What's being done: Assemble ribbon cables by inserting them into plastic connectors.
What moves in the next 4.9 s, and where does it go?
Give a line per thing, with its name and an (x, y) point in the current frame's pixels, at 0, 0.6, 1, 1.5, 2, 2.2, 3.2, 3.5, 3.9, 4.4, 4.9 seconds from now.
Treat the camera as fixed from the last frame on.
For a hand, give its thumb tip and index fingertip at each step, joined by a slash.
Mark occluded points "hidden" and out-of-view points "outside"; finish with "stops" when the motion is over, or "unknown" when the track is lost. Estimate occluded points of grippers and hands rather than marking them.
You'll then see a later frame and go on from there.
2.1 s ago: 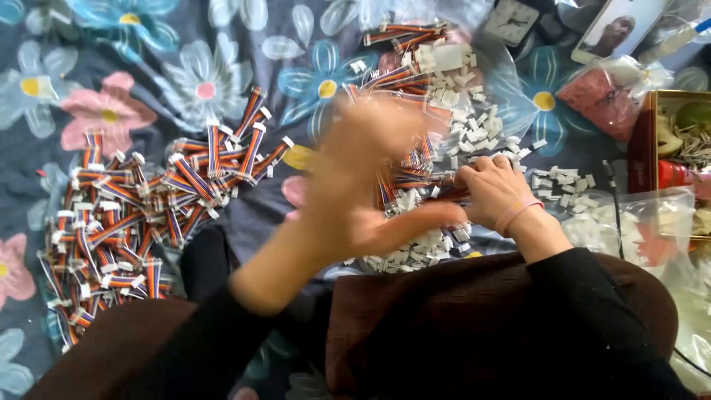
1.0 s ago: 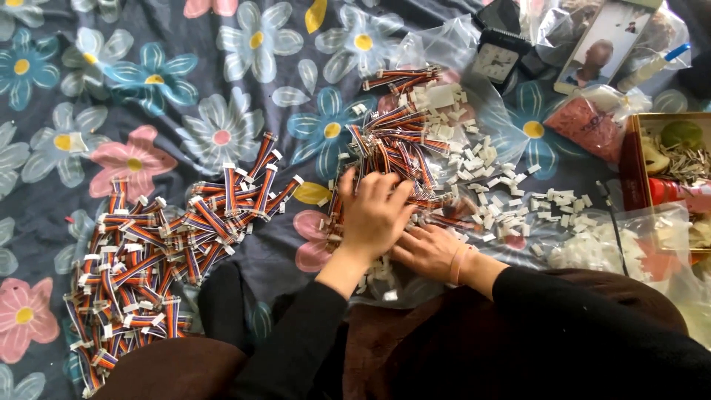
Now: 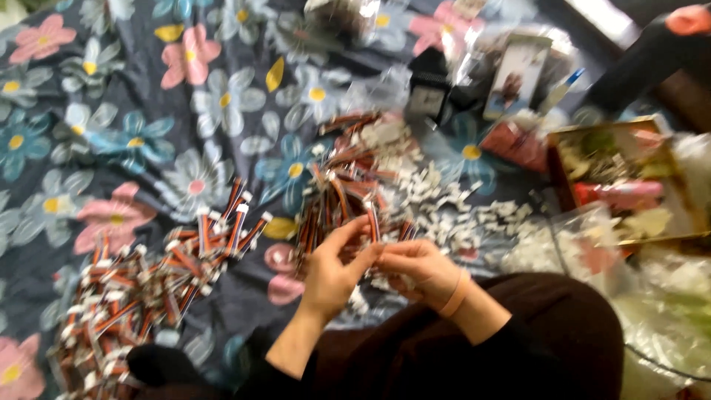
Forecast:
striped ribbon cable: (374, 226) (357, 255) (372, 296) (362, 277) (353, 272) (353, 272) (351, 279) (346, 281) stops
small white plastic connector: hidden hidden hidden hidden (377, 249) (374, 257) (375, 263) stops
left hand: (381, 246)/(367, 220) (358, 232)/(372, 229) (390, 277)/(402, 275) (378, 258)/(386, 268) (373, 263)/(378, 268) (372, 266)/(378, 271) (374, 279)/(379, 286) (369, 278)/(372, 284) (370, 278)/(371, 284) (367, 274)/(369, 281) (368, 280)/(367, 286)
right hand: (375, 257)/(377, 265) (381, 277)/(374, 285) (377, 249)/(374, 262) (383, 246)/(379, 257) (387, 250)/(369, 243) (383, 253)/(369, 247) (380, 269)/(375, 265) stops

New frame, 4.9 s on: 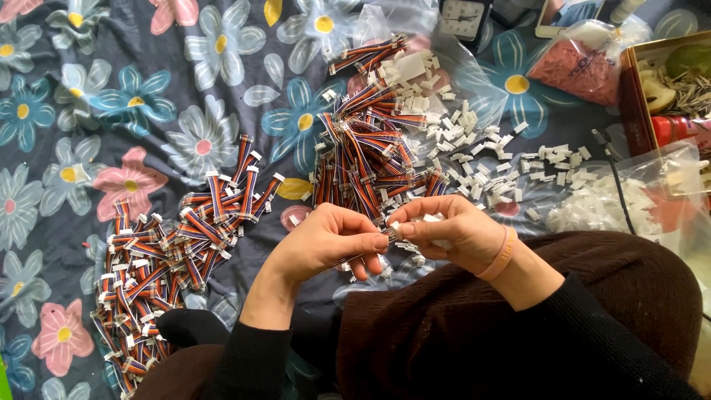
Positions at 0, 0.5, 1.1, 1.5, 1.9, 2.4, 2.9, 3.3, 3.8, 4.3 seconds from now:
striped ribbon cable: (363, 249) (364, 248) (364, 250) (369, 239) (366, 236) (367, 236) (318, 212) hidden hidden hidden
striped ribbon cable: hidden hidden hidden hidden hidden hidden hidden (433, 202) (392, 209) (381, 195)
handful of white plastic connectors: (440, 236) (437, 233) (435, 232) (425, 222) (425, 219) (421, 223) (443, 197) (486, 175) hidden hidden
small white plastic connector: (396, 227) (393, 225) (393, 228) (391, 223) (391, 221) (389, 223) (337, 203) hidden hidden hidden
left hand: (389, 246)/(389, 252) (389, 244)/(388, 250) (388, 246)/(389, 249) (384, 239)/(388, 246) (372, 237)/(383, 244) (376, 231)/(382, 242) (323, 217)/(337, 221) (425, 217)/(421, 203) (386, 211)/(388, 203) (398, 215)/(405, 203)
right hand: (403, 233)/(399, 224) (400, 230)/(397, 222) (399, 232)/(398, 225) (394, 231)/(395, 224) (393, 225)/(395, 218) (390, 225)/(392, 218) (410, 202)/(412, 195) (471, 147)/(460, 136) (420, 206)/(416, 212) (401, 230)/(399, 235)

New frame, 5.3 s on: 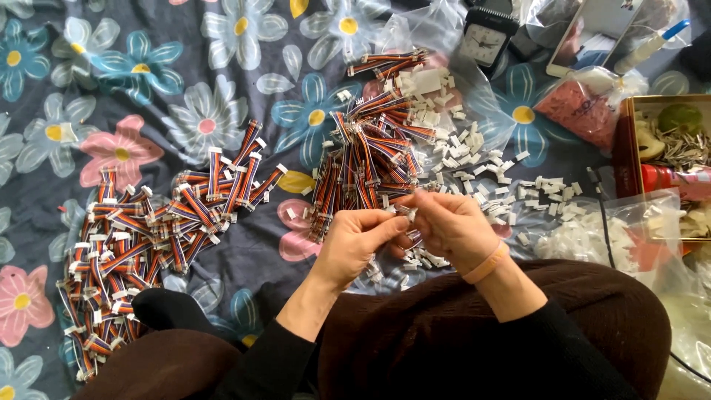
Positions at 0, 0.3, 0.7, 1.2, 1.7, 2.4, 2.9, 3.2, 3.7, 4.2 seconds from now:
striped ribbon cable: (391, 231) (381, 226) (376, 244) (379, 243) (374, 236) (379, 242) (383, 242) (390, 244) (386, 249) (313, 196)
handful of white plastic connectors: hidden (430, 226) (431, 233) (434, 238) (435, 242) (434, 244) (434, 248) (432, 256) (429, 256) (434, 242)
small white plastic connector: hidden hidden hidden hidden (395, 218) (400, 224) (401, 224) (400, 231) (397, 232) (396, 212)
left hand: (407, 224)/(410, 228) (396, 213)/(403, 219) (405, 233)/(411, 240) (399, 230)/(406, 239) (392, 225)/(400, 232) (399, 235)/(407, 240) (399, 238)/(408, 245) (400, 240)/(406, 248) (397, 248)/(403, 255) (326, 203)/(330, 204)
right hand: (416, 196)/(402, 202) (423, 204)/(402, 194) (413, 211)/(404, 201) (408, 203)/(396, 203) (408, 218)/(397, 210) (407, 223)/(398, 215) (404, 230)/(396, 212) (399, 233)/(395, 226) (398, 232)/(389, 228) (398, 217)/(390, 205)

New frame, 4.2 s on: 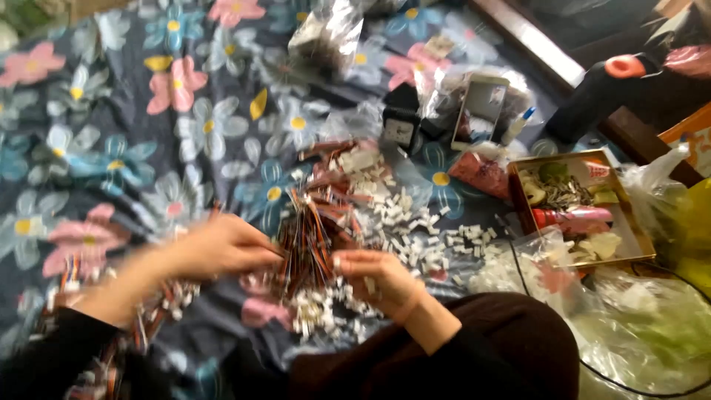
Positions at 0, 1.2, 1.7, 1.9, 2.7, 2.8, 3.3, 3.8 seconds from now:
striped ribbon cable: (262, 256) (262, 359) (264, 367) (261, 368) (267, 356) (270, 357) (275, 350) (278, 340)
handful of white plastic connectors: (371, 286) (336, 340) (343, 344) (342, 345) (340, 332) (339, 331) (334, 327) (336, 321)
small white plastic connector: (337, 263) (299, 331) (304, 333) (303, 335) (304, 331) (303, 331) (303, 337) (307, 328)
left hand: (273, 259)/(279, 261) (280, 349)/(287, 357) (290, 355)/(293, 365) (285, 356)/(289, 366) (288, 350)/(291, 358) (289, 350)/(291, 357) (291, 351)/(293, 361) (293, 337)/(292, 359)
right hand: (338, 267)/(332, 258) (304, 332)/(299, 325) (308, 337)/(303, 330) (309, 338)/(303, 330) (308, 334)/(305, 325) (307, 334)/(304, 325) (299, 343)/(301, 332) (303, 328)/(305, 316)

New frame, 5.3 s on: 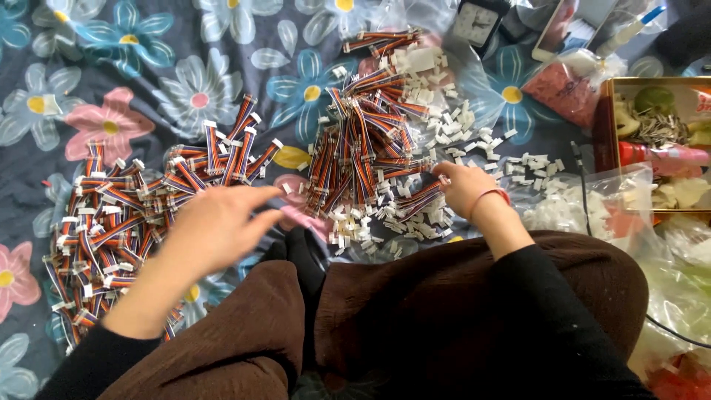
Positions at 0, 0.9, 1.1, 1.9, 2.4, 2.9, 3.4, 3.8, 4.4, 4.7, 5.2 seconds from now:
striped ribbon cable: (423, 196) (329, 211) (329, 209) (340, 265) (346, 243) (327, 250) (336, 247) (338, 239) (335, 239) (330, 246) (332, 254)
handful of white plastic connectors: hidden (397, 257) hidden hidden hidden hidden (390, 245) (388, 245) (389, 250) (391, 247) (391, 254)
left hand: (276, 211)/(278, 191) (351, 220)/(359, 211) (341, 221)/(343, 224) (366, 251)/(375, 254) (354, 233)/(357, 240) (348, 231)/(354, 242) (357, 235)/(363, 242) (355, 234)/(361, 239) (353, 232)/(359, 237) (348, 243)/(355, 246) (353, 256)/(360, 258)
right hand: (441, 188)/(431, 178) (354, 227)/(351, 241) (347, 240)/(341, 250) (347, 211)/(357, 244) (356, 215)/(352, 223) (372, 219)/(367, 214) (362, 235)/(352, 218) (363, 230)/(357, 215) (359, 226)/(351, 224) (358, 227)/(351, 217) (350, 245)/(341, 237)

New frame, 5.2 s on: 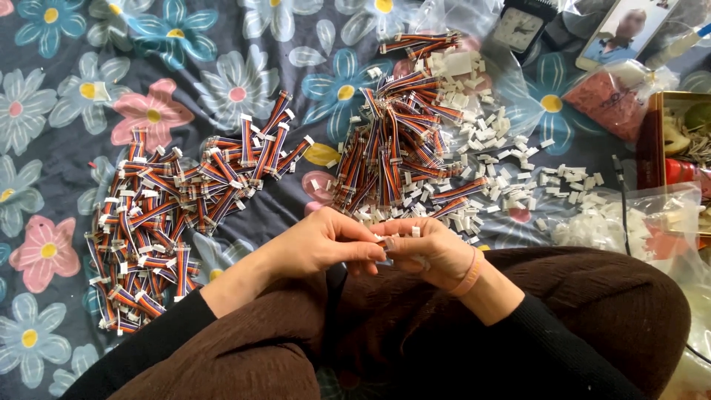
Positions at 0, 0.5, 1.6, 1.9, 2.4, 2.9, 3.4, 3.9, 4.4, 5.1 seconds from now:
striped ribbon cable: (361, 250) (338, 252) (353, 241) (355, 237) (355, 234) (354, 240) hidden hidden hidden hidden
striped ribbon cable: hidden hidden hidden hidden hidden hidden (427, 172) (396, 150) (372, 189) (349, 208)
handful of white plastic connectors: (419, 256) (422, 251) (413, 229) (414, 229) (413, 230) (408, 234) (420, 223) (432, 212) hidden hidden
left hand: (381, 254)/(387, 257) (368, 247)/(372, 255) (373, 239)/(377, 248) (367, 241)/(374, 253) (370, 232)/(374, 246) (365, 243)/(368, 256) (263, 199)/(259, 180) (373, 220)/(383, 212) (381, 213)/(383, 211) (355, 186)/(369, 187)
right hand: (378, 243)/(368, 234) (386, 238)/(377, 226) (378, 237)/(381, 225) (378, 235)/(380, 225) (378, 231)/(379, 222) (373, 242)/(375, 229) (428, 177)/(436, 169) (420, 186)/(414, 196) (380, 220)/(373, 233) (377, 225)/(369, 235)

